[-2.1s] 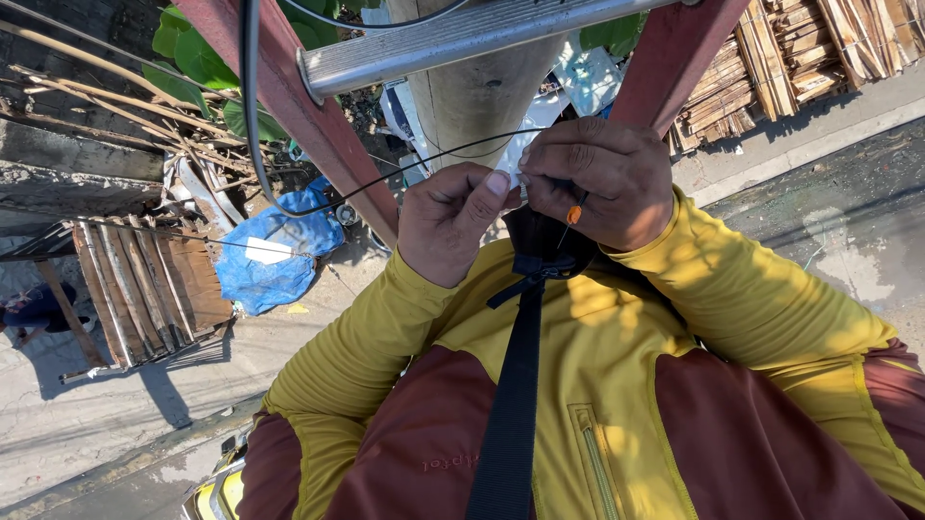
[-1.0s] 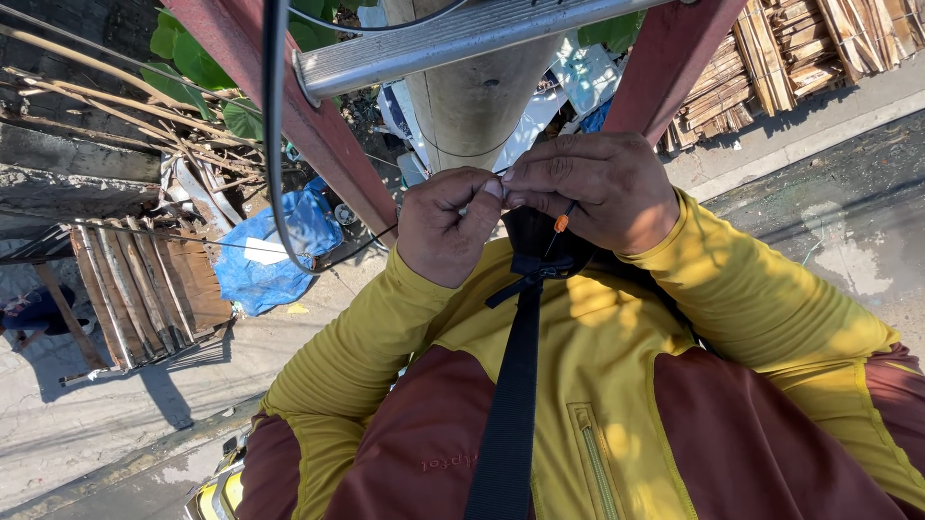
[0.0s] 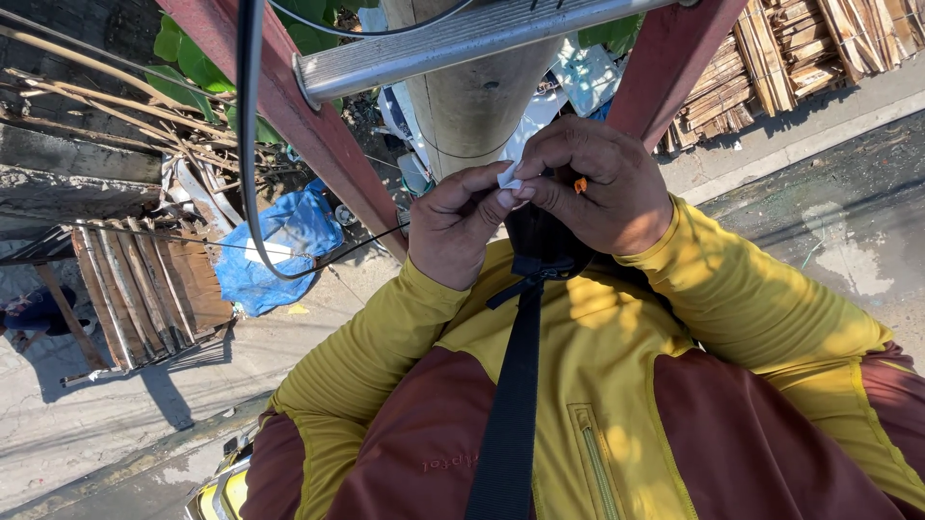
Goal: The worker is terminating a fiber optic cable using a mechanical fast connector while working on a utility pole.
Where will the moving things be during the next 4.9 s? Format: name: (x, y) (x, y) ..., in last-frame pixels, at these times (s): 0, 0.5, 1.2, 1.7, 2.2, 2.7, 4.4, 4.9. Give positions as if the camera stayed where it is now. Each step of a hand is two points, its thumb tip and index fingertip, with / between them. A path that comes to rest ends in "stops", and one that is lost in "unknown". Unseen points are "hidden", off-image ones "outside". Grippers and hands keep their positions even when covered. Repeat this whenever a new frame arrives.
black fiber optic cable with orange tip: (581, 185) (561, 167) (520, 183) (516, 184) (516, 188) (520, 180) (590, 114) (590, 123)
small white cleaning wipe: (509, 178) (491, 178) (501, 185) (505, 184) (499, 182) (435, 159) hidden hidden
left hand: (509, 198)/(513, 169) (490, 188)/(494, 170) (497, 195)/(505, 176) (506, 203)/(506, 178) (499, 195)/(500, 185) (438, 170)/(439, 164) (523, 212)/(525, 176) (522, 215)/(526, 182)
right hand: (519, 193)/(526, 169) (577, 183)/(522, 156) (534, 194)/(513, 185) (533, 195)/(512, 187) (526, 198)/(512, 194) (537, 191)/(522, 197) unknown

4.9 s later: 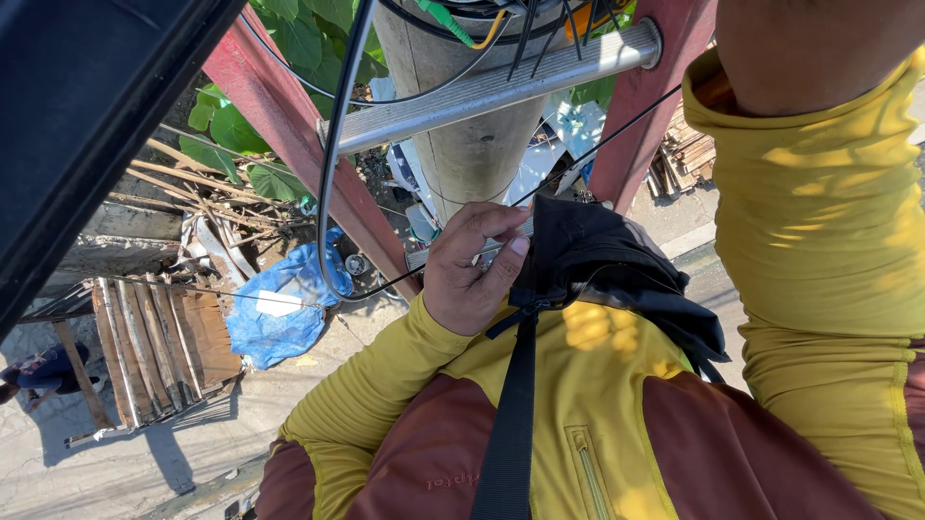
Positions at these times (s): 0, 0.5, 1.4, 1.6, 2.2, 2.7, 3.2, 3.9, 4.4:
black fiber optic cable with orange tip: (578, 162) (578, 140) (525, 194) (524, 200) (487, 196) (468, 182) (474, 186) (470, 183) (474, 191)
green and white fast connector: hidden hidden hidden hidden hidden (591, 427) (532, 220) (519, 220) (526, 223)
clear plastic connector packet: hidden hidden hidden hidden hidden (629, 445) (538, 219) (534, 205) (538, 203)
small orange connector clip: hidden hidden hidden hidden hidden (602, 433) (525, 223) (525, 218) (531, 222)
left hand: (521, 243)/(524, 214) (518, 251)/(523, 218) (523, 207)/(532, 177) (523, 215)/(536, 201) (491, 207)/(506, 208) (469, 199)/(459, 164) (525, 241)/(521, 207) (529, 237)/(505, 210) (531, 244)/(512, 204)

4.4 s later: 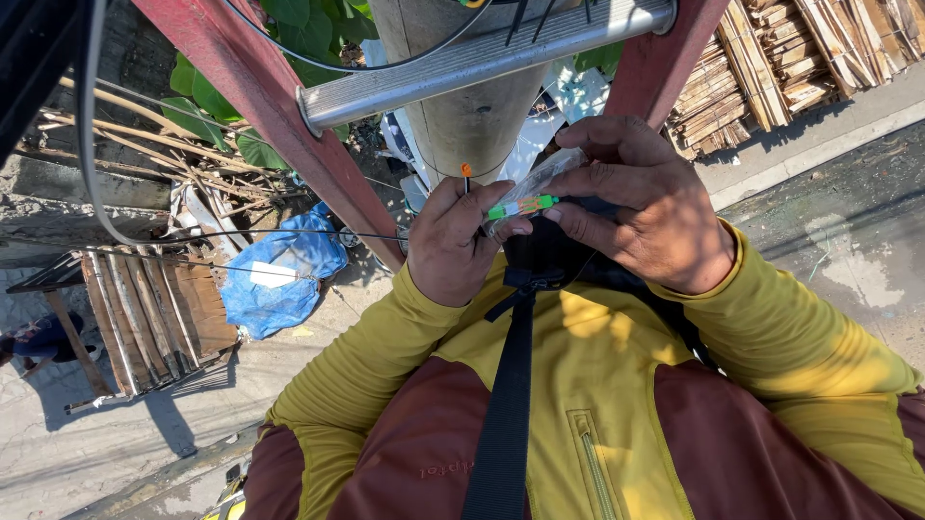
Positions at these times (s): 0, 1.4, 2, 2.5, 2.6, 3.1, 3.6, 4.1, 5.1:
black fiber optic cable with orange tip: (467, 172) (507, 180) (573, 131) (522, 176) (524, 174) (537, 170) (516, 160) (517, 177) (506, 189)
green and white fast connector: (522, 207) (546, 225) (494, 187) (473, 180) (480, 180) (458, 183) (451, 171) (429, 178) (432, 187)
small orange connector clip: (528, 205) hidden hidden (471, 182) (480, 183) (449, 182) (445, 171) (419, 179) (422, 188)
left hand: (527, 227)/(508, 186) (535, 231)/(547, 225) (494, 205)/(506, 185) (460, 195)/(476, 168) (470, 198)/(478, 161) (450, 198)/(440, 171) (435, 185)/(431, 156) (407, 204)/(398, 170) (408, 214)/(399, 182)
right hand: (555, 213)/(553, 183) (546, 182)/(519, 164) (559, 156)/(544, 155) (489, 206)/(486, 172) (496, 202)/(492, 170) (495, 202)/(495, 169) (515, 182)/(498, 136) (538, 182)/(539, 159) (525, 196)/(530, 172)

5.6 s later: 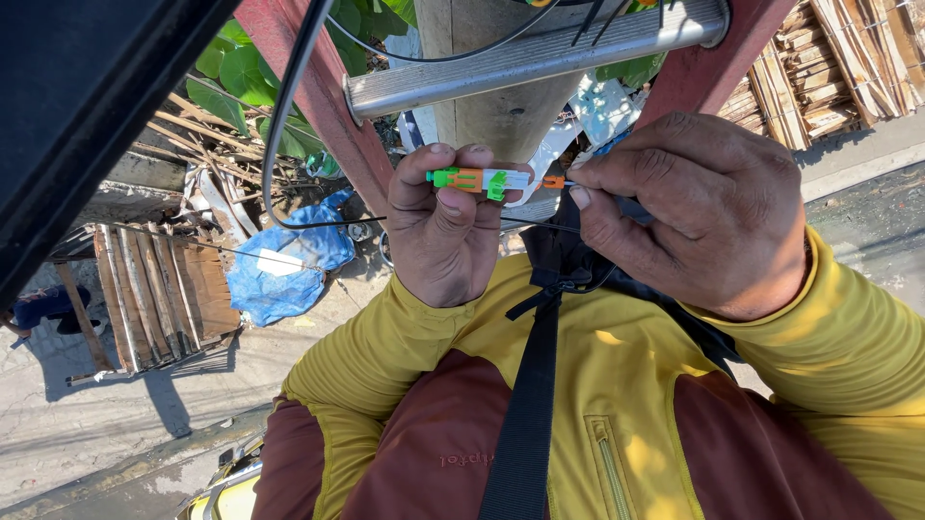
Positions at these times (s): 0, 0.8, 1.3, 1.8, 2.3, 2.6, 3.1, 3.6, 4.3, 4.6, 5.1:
green and white fast connector: (477, 181) (488, 185) (501, 189) (502, 179) (501, 176) (500, 174) (505, 179) (508, 198) (504, 194) stops
small orange connector clip: (468, 181) (477, 185) (494, 189) (493, 177) (494, 173) (495, 171) (496, 179) (497, 196) (496, 192) (498, 185) (498, 184)
left hand: (450, 203)/(445, 169) (458, 211)/(455, 176) (475, 214)/(471, 181) (477, 199)/(474, 163) (479, 189)/(476, 157) (479, 186)/(477, 158) (478, 197)/(476, 164) (485, 221)/(473, 190) (480, 210)/(476, 176) (485, 200)/(478, 173) (478, 192)/(474, 176)
right hand: (575, 189)/(588, 169) (566, 194)/(579, 174) (565, 194)/(576, 174) (564, 195)/(576, 174) (562, 196)/(572, 173) (562, 192)/(569, 168) (566, 214)/(577, 158) (580, 204)/(593, 173) (572, 211)/(587, 182) stops

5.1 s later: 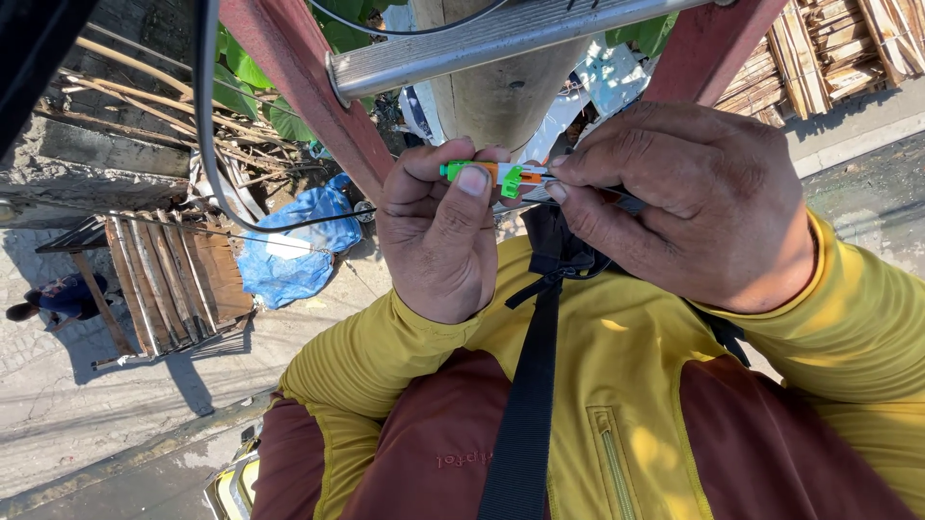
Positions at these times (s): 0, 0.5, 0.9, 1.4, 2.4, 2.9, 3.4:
black fiber optic cable with orange tip: (545, 178) (558, 182) (558, 169) (546, 193) (623, 125) (638, 146) (619, 181)
green and white fast connector: (494, 175) (507, 181) (492, 181) (485, 200) (581, 116) (577, 157) (551, 182)
small orange connector clip: (487, 172) (501, 178) (491, 189) (476, 205) (511, 187) (497, 190) (480, 193)
left hand: (467, 182)/(462, 164) (491, 192)/(481, 171) (483, 204)/(464, 180) (481, 211)/(459, 185) (529, 194)/(512, 172) (483, 211)/(498, 200) (528, 202)/(522, 165)
right hand: (558, 196)/(571, 170) (544, 262)/(559, 164) (533, 237)/(536, 158) (534, 221)/(533, 172) (591, 154)/(620, 120) (596, 174)/(618, 121) (569, 212)/(590, 150)

